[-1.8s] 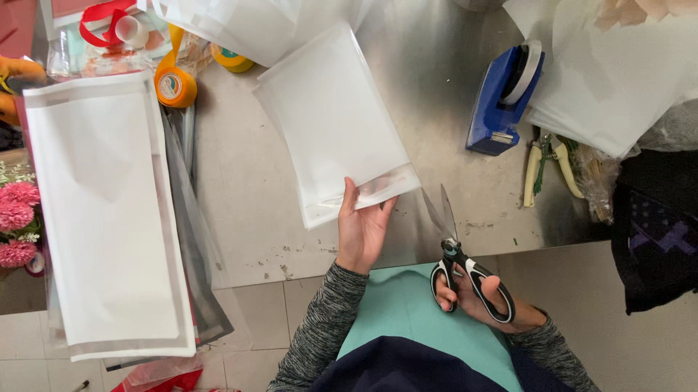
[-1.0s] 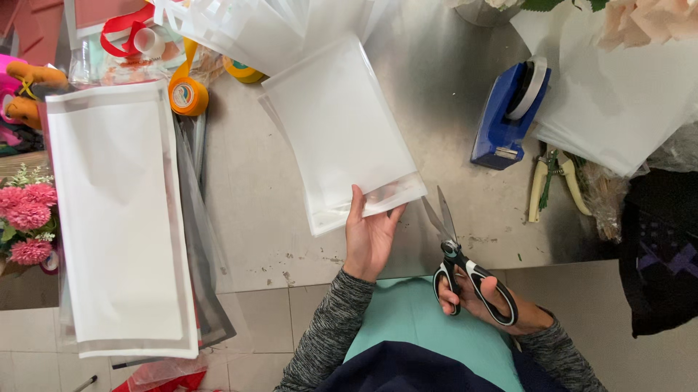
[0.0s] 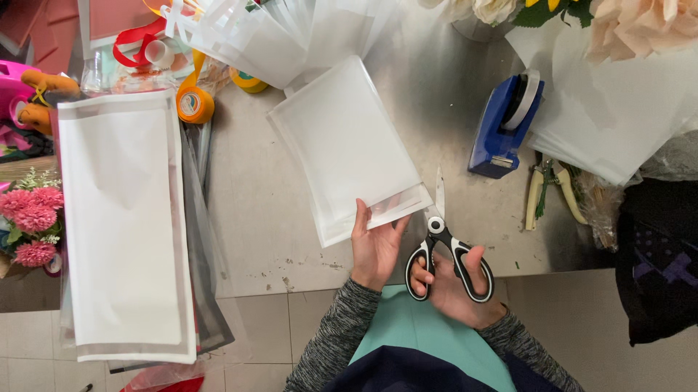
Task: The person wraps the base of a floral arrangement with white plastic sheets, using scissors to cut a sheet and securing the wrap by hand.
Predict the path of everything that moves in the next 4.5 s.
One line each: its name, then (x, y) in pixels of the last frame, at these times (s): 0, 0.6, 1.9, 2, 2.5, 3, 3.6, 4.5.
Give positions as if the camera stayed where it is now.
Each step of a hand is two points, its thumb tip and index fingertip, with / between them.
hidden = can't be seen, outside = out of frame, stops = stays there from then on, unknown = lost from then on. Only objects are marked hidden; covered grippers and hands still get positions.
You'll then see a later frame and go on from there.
black and white scissors: (437, 231) (438, 230) (440, 197) (445, 190) (441, 147) (410, 144) (363, 170) (363, 170)
bunch of small white plastic sheets: (348, 150) (349, 152) (377, 171) (382, 177) (364, 202) (280, 186) (272, 191) (94, 253)
single white plastic sheet: hidden hidden hidden hidden hidden hidden (306, 184) (332, 165)
left hand: (358, 202)/(387, 187) (357, 206)/(376, 203) (382, 233)/(402, 218) (383, 233)/(413, 219) (352, 257)/(372, 255) (270, 236)/(266, 237) (267, 250)/(268, 266) (105, 265)/(45, 294)
right hand: (481, 254)/(421, 269) (480, 257)/(429, 271) (473, 210)/(436, 232) (471, 209)/(442, 224) (460, 156)/(437, 170) (424, 178)/(446, 161) (334, 171)/(352, 127) (390, 177)/(387, 173)

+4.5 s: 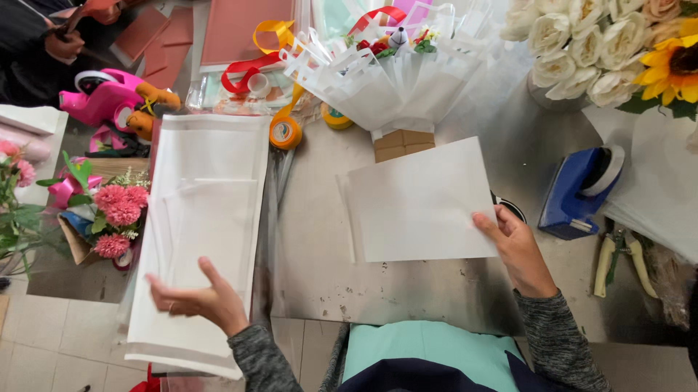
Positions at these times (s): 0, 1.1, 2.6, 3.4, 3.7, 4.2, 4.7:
single white plastic sheet: (419, 203) (274, 255) (420, 198) (403, 226) (393, 222) (384, 214) (385, 214)
white-wrapped bouquet with cardboard base: (393, 78) (400, 86) (440, 4) (414, 29) (418, 36) (413, 47) (396, 61)
left hand: (203, 263)/(150, 282) (223, 289)/(233, 269) (456, 224)/(411, 162) (447, 221)/(337, 152) (437, 216)/(330, 144) (402, 228)/(341, 166) (396, 220)/(326, 147)
right hand: (477, 221)/(470, 217) (376, 184)/(431, 139) (484, 205)/(443, 165) (447, 220)/(417, 167) (441, 231)/(418, 171) (430, 236)/(416, 164) (444, 235)/(427, 169)

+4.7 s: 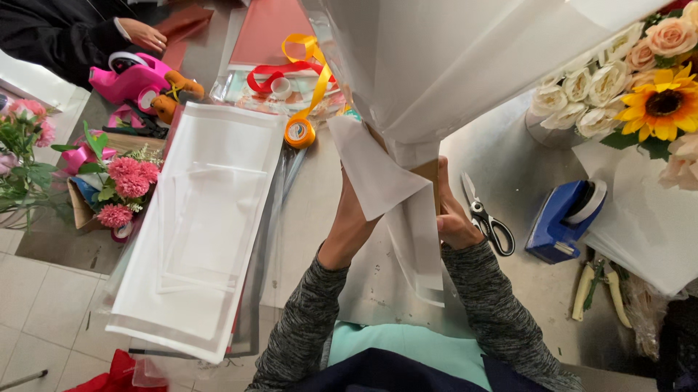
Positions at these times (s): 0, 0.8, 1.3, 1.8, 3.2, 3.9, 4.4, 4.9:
single white plastic sheet: (397, 198) (401, 177) (392, 175) (378, 171) (324, 184) (354, 166) (388, 172) (388, 178)
white-wrapped bouquet with cardboard base: (420, 71) (417, 41) (400, 33) (376, 20) (433, 21) (403, 29) (448, 20) (440, 44)
left hand: (408, 201)/(350, 134) (405, 183)/(354, 124) (405, 156)/(347, 100) (392, 161)/(327, 110) (395, 163)/(342, 134) (413, 161)/(305, 113) (443, 175)/(341, 110) (437, 179)/(343, 121)
right hand: (444, 233)/(434, 174) (430, 214)/(427, 139) (418, 225)/(417, 145) (408, 197)/(425, 156) (305, 96)/(317, 105) (451, 159)/(450, 165) (452, 164)/(447, 166) (425, 176)/(442, 160)

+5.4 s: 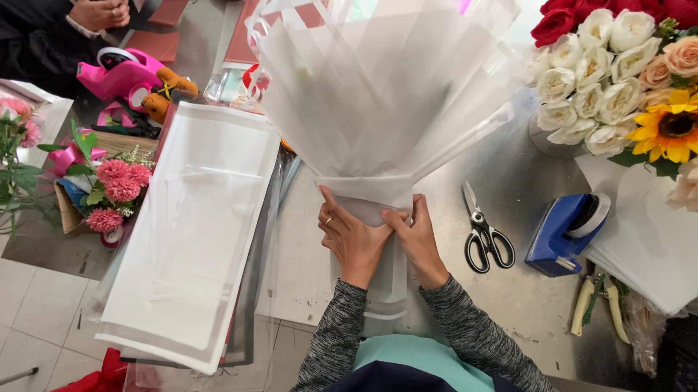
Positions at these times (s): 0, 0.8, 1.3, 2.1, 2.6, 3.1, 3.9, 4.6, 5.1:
single white plastic sheet: (371, 234) (379, 249) (380, 247) (381, 251) (382, 257) (382, 259) (379, 260) (360, 257) (343, 254)
white-wrapped bouquet with cardboard base: (382, 109) (365, 134) (367, 130) (368, 131) (367, 138) (369, 139) (367, 139) (377, 133) (374, 125)
left hand: (392, 227)/(322, 191) (337, 221)/(339, 223) (339, 221)/(339, 224) (335, 222)/(336, 222) (338, 220)/(342, 224) (342, 218)/(341, 224) (338, 223)/(337, 228) (389, 235)/(299, 203) (376, 237)/(280, 184)
right hand: (383, 216)/(399, 206) (390, 218)/(396, 203) (403, 215)/(405, 200) (410, 213)/(409, 202) (420, 213)/(415, 213) (415, 215)/(414, 212) (409, 218)/(406, 210) (400, 222)/(394, 217) (377, 220)/(381, 213)

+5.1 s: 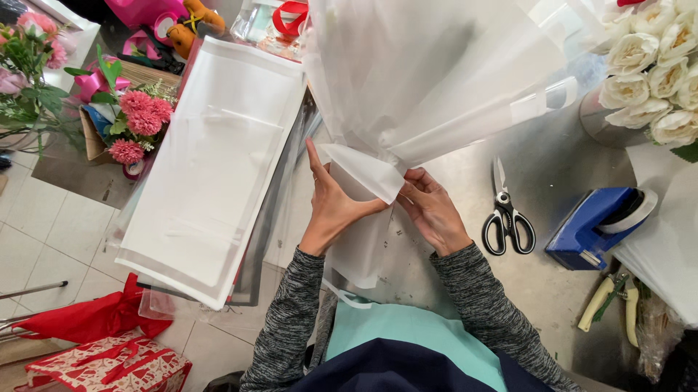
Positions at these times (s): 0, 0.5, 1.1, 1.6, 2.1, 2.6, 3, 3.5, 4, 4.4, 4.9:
single white plastic sheet: (361, 218) (356, 223) (365, 223) (369, 214) (375, 214) (372, 204) (349, 202) (328, 198) (319, 199) (323, 199) (328, 190)
white-wrapped bouquet with cardboard base: (414, 82) (391, 84) (412, 75) (411, 60) (409, 49) (424, 39) (410, 31) (407, 23) (406, 30) (415, 37) (368, 39)
left hand: (398, 205)/(305, 136) (388, 206)/(290, 155) (388, 199)/(298, 146) (391, 198)/(306, 143) (405, 185)/(352, 142) (407, 177)/(295, 131) (403, 181)/(278, 137) (417, 185)/(299, 150) (403, 185)/(302, 154) (408, 185)/(300, 148) (382, 172)/(264, 140)
right hand: (400, 187)/(405, 180) (384, 193)/(388, 186) (384, 241)/(381, 181) (382, 257)/(389, 176) (392, 254)/(400, 172) (387, 207)/(393, 193) (409, 131)/(429, 135) (320, 120)/(339, 117) (300, 114)/(313, 116) (297, 100)/(290, 58) (378, 147)/(398, 140)

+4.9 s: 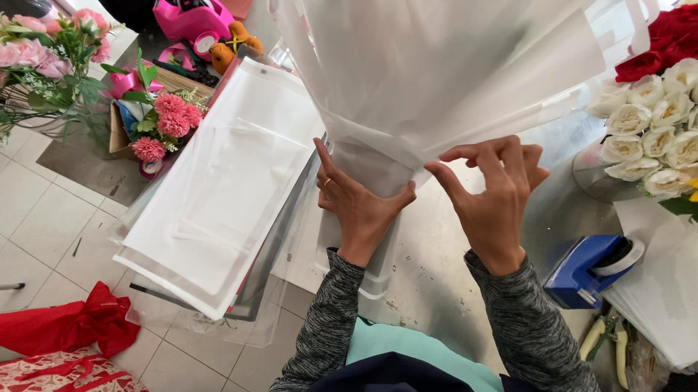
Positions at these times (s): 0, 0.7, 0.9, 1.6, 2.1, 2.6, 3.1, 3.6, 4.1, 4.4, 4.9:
single white plastic sheet: (368, 201) (402, 229) (377, 241) (337, 274) (340, 251) (372, 247) (406, 220) (418, 232) (393, 215) (385, 218) (390, 221)
white-wrapped bouquet with cardboard base: (425, 76) (411, 81) (370, 89) (279, 105) (273, 114) (266, 112) (374, 87) (381, 101) (408, 95) (411, 98) (422, 95)
left hand: (417, 191)/(318, 149) (402, 193)/(343, 157) (367, 204)/(374, 177) (328, 222)/(390, 205) (314, 209)/(318, 178) (347, 220)/(359, 199) (410, 208)/(397, 170) (426, 220)/(415, 193) (431, 204)/(319, 162) (423, 205)/(315, 167) (421, 203)/(322, 165)
right hand: (429, 165)/(446, 161) (449, 209)/(435, 194) (414, 249)/(419, 207) (387, 304)/(414, 231) (397, 307)/(424, 227) (423, 293)/(446, 221) (424, 201)/(432, 202) (431, 214)/(459, 207) (404, 226)/(432, 210) (469, 185)/(485, 179) (419, 201)/(438, 196)

